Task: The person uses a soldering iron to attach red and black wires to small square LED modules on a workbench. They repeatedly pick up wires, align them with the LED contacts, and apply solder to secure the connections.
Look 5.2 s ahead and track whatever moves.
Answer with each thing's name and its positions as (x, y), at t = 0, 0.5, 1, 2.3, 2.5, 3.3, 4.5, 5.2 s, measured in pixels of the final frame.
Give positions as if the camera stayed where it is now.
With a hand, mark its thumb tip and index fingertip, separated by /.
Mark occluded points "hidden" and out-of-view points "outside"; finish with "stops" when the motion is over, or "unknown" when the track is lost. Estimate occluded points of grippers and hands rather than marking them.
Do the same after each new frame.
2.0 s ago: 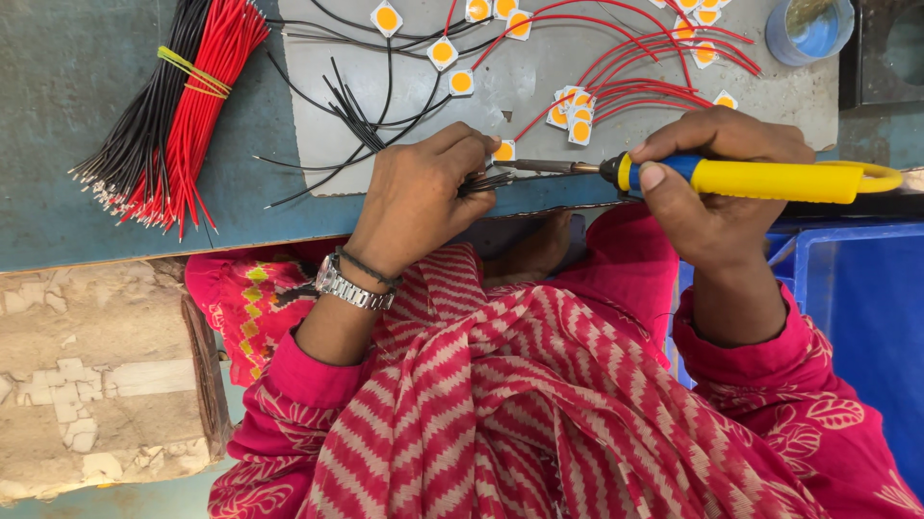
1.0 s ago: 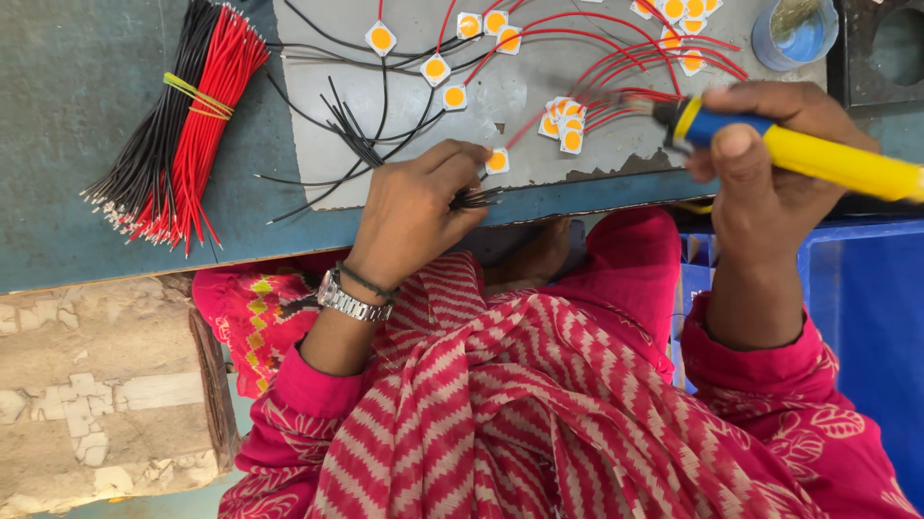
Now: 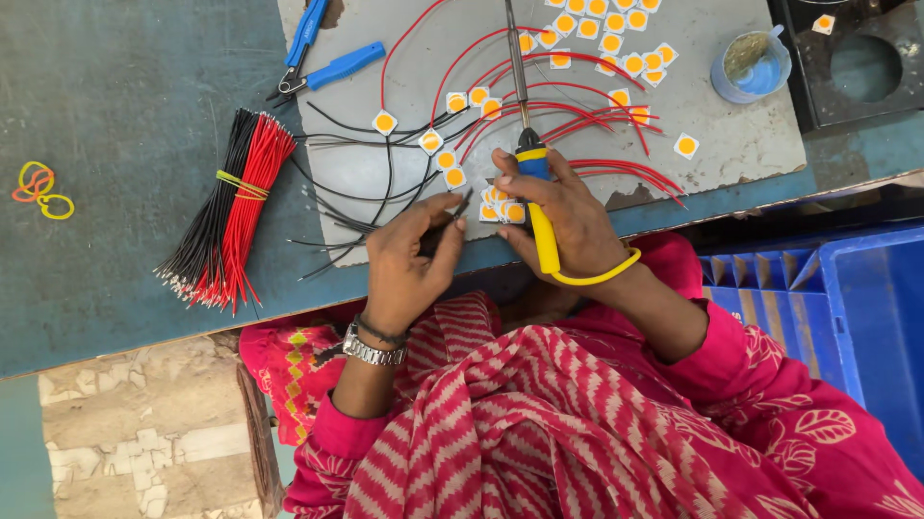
yellow and blue soldering iron: (531, 163) (532, 166) (579, 166) (644, 213) (648, 207) (663, 144) (531, 150) (496, 87)
small bunch of black wires: (393, 236) (393, 236) (393, 234) (410, 221) (410, 219) (408, 220) (365, 242) (375, 231)
square white and orange LED module: (489, 212) (489, 212) (493, 220) (508, 209) (508, 208) (506, 208) (467, 183) (472, 182)
left hand: (456, 222)/(453, 202) (472, 242)/(467, 229) (471, 243)/(478, 223) (485, 234)/(495, 206) (485, 235)/(495, 207) (485, 234)/(492, 207) (435, 199)/(426, 179) (451, 231)/(456, 210)
right hand: (504, 231)/(506, 183) (507, 227)/(507, 186) (552, 212)/(558, 184) (642, 204)/(647, 195) (652, 195)/(657, 179) (688, 187)/(682, 121) (509, 214)/(507, 172) (476, 171)/(467, 109)

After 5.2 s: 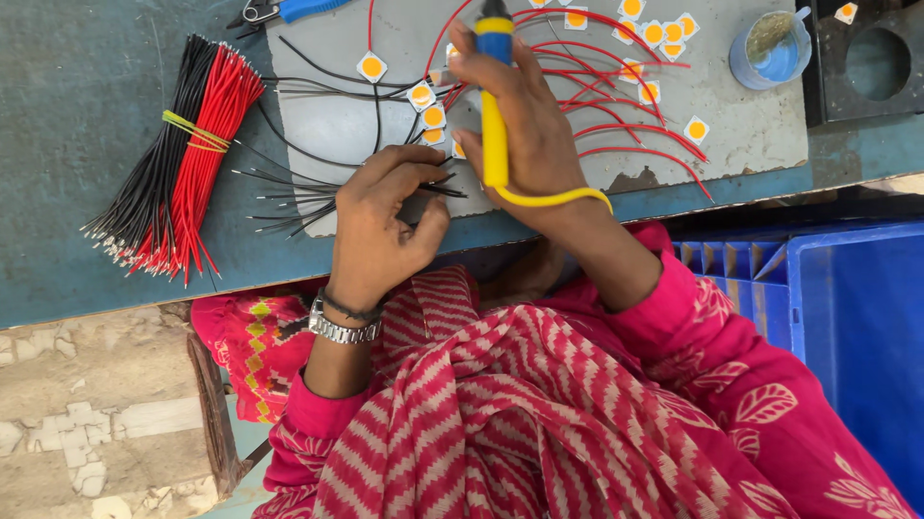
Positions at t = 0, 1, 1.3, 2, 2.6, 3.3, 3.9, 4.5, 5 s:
yellow and blue soldering iron: (494, 43) (486, 19) (489, 121) (500, 126) (543, 139) (635, 204) (603, 206) (573, 198) (585, 182)
small bunch of black wires: (351, 193) (337, 193) (315, 187) (350, 215) (351, 219) (349, 217) (349, 216) (344, 214) (342, 211)
square white and orange LED module: (459, 147) (450, 133) (443, 134) (444, 163) stops
left hand: (434, 199)/(440, 176) (416, 150)/(411, 139) (362, 141)/(364, 118) (443, 208)/(437, 202) (443, 220)/(446, 199) (441, 215)/(440, 203) (442, 216)/(439, 203) (441, 215)/(436, 207) (439, 211)/(432, 209)
right hand: (463, 136)/(462, 65) (458, 110)/(456, 41) (466, 184)/(461, 145) (479, 180)/(476, 146) (523, 186)/(522, 152) (634, 198)/(639, 184) (589, 204)/(593, 194) (566, 196)/(567, 182) (581, 176)/(581, 164)

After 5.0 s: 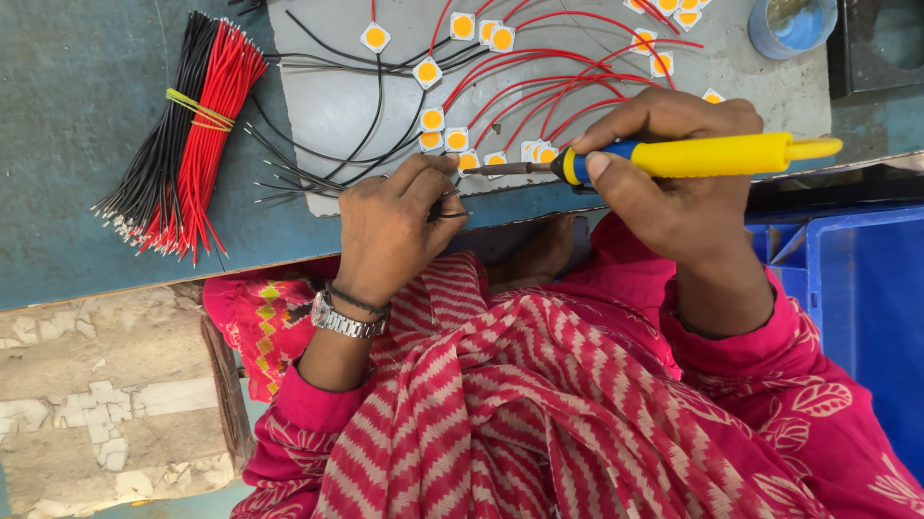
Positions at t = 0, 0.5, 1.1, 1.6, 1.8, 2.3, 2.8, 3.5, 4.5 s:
yellow and blue soldering iron: (601, 163) (588, 161) (809, 105) (811, 166) (798, 157) (798, 154) (685, 160) (614, 168) (611, 166)
small bunch of black wires: (352, 195) (352, 194) (346, 198) (335, 205) (335, 205) (337, 205) (342, 199) (352, 196) (352, 196)
left hand: (450, 195)/(443, 192) (453, 197)/(442, 191) (448, 199)/(439, 195) (431, 206)/(425, 205) (433, 208)/(428, 205) (437, 203)/(432, 200) (445, 203)/(433, 199) (456, 201)/(446, 192) (458, 201)/(447, 191)
right hand: (596, 157)/(597, 144) (586, 157)/(580, 146) (838, 123)/(829, 97) (859, 154)/(839, 161) (843, 139)/(818, 149) (848, 137)/(825, 150) (715, 142)/(699, 138) (615, 154)/(607, 155) (612, 153)/(605, 146)

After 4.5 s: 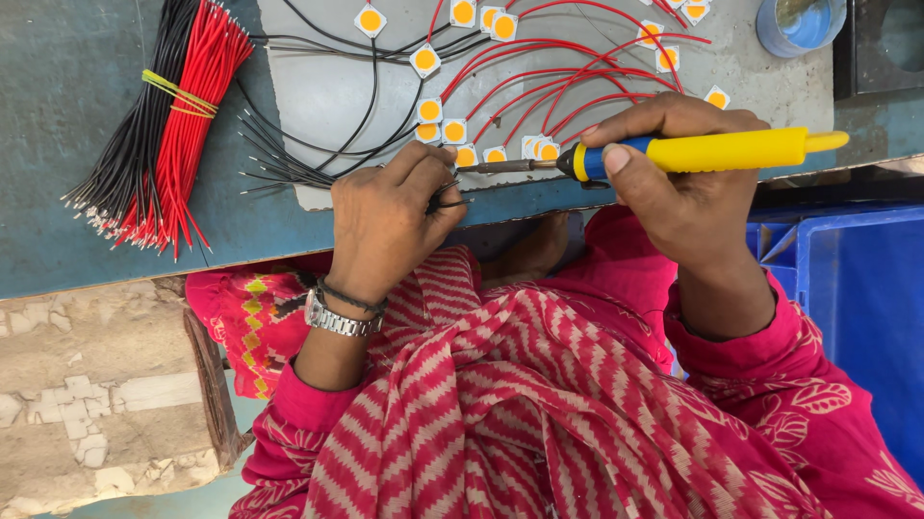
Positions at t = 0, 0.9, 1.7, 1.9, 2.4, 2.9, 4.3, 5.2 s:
yellow and blue soldering iron: (612, 160) (569, 115) (519, 131) (520, 131) (529, 126) (717, 125) (628, 175) (620, 164)
small bunch of black wires: (344, 185) (331, 185) (343, 191) (342, 197) (352, 201) (363, 204) (373, 198) (365, 194)
square white and orange LED module: (465, 156) (466, 129) (459, 137) stops
left hand: (454, 192)/(442, 181) (431, 174)/(419, 147) (436, 185)/(429, 176) (434, 193)/(430, 188) (450, 193)/(451, 178) (458, 198)/(446, 201) (466, 191)/(461, 189) (465, 192)/(456, 188)
right hand: (613, 147)/(606, 140) (543, 166)/(534, 129) (508, 169)/(495, 149) (509, 170)/(497, 150) (519, 169)/(505, 144) (725, 176)/(757, 92) (614, 160)/(628, 160) (608, 148)/(615, 144)

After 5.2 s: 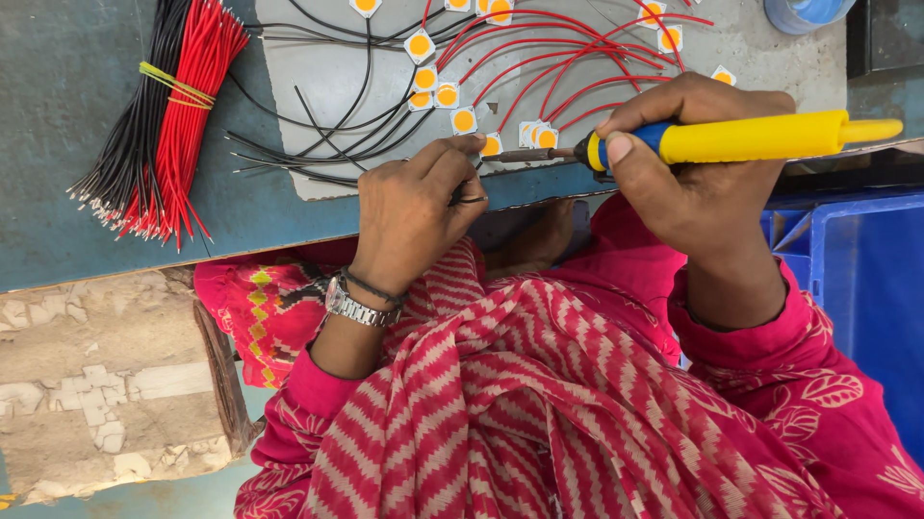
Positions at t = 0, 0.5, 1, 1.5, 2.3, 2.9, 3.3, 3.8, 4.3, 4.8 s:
yellow and blue soldering iron: (630, 147) (724, 120) outside (883, 100) (888, 84) (887, 49) (897, 62) (879, 105) (889, 120) (888, 92)
small bunch of black wires: (371, 185) (369, 190) (357, 201) (354, 200) (350, 194) (345, 194) (351, 189) (363, 191) stops
square white and orange LED module: (463, 121) (463, 121) (463, 121) (463, 121) (463, 121) (449, 117) (448, 98) (441, 103) stops
square white and orange LED module: (491, 144) (487, 148) (475, 160) (475, 160) (464, 143) (456, 130) (458, 102) stops
left hand: (471, 181)/(462, 177) (468, 180)/(458, 179) (453, 196)/(446, 194) (450, 193)/(443, 194) (443, 173)/(434, 175) (436, 161)/(424, 159) (436, 172)/(430, 151) (437, 163)/(436, 144) (438, 162)/(436, 146) (422, 152)/(422, 137)
right hand: (617, 131)/(624, 127) (737, 105)/(739, 105) outside (919, 79)/(906, 84) (915, 75)/(908, 74) (909, 37)/(920, 33) outside/(922, 52) (908, 100)/(898, 102) (916, 111)/(905, 116) (920, 97)/(907, 88)

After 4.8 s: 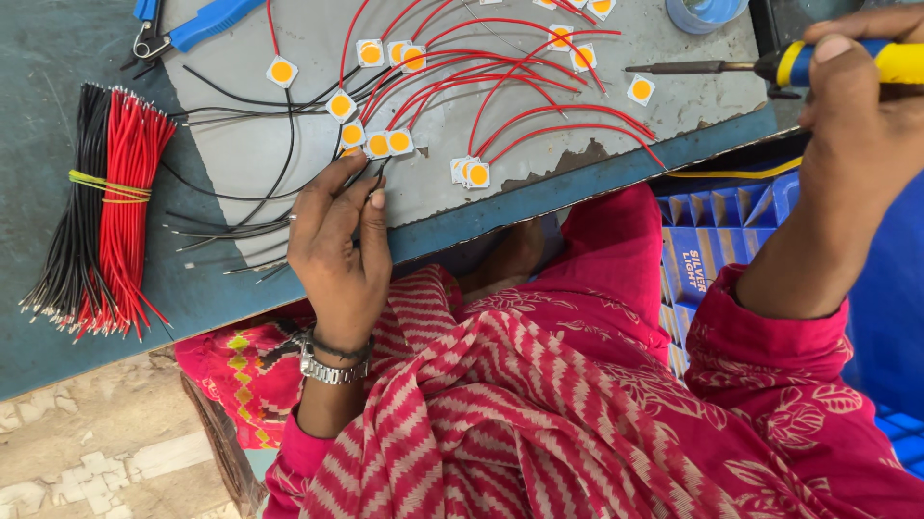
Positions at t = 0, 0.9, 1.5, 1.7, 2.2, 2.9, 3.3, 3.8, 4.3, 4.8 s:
yellow and blue soldering iron: (811, 63) (811, 42) (704, 103) (583, 142) (622, 131) (689, 141) (651, 161) (630, 159) (624, 158) (612, 158)
small bunch of black wires: (318, 244) (349, 239) (360, 243) (361, 237) (349, 222) (355, 217) stops
left hand: (375, 193)/(373, 179) (409, 214)/(403, 196) (418, 219)/(413, 215) (425, 208)/(418, 204) (447, 198)/(442, 187) (451, 190)/(451, 167) (456, 189)/(457, 163) (458, 188)/(459, 163) (460, 188)/(460, 169) (460, 183)/(463, 161)
right hand: (841, 64)/(829, 57) (836, 28)/(829, 27) (702, 142)/(718, 86) (580, 179)/(586, 118) (610, 167)/(625, 104) (703, 131)/(698, 106) (639, 153)/(651, 141) (614, 155)/(627, 144) (613, 152)/(623, 142) (597, 150)/(604, 143)

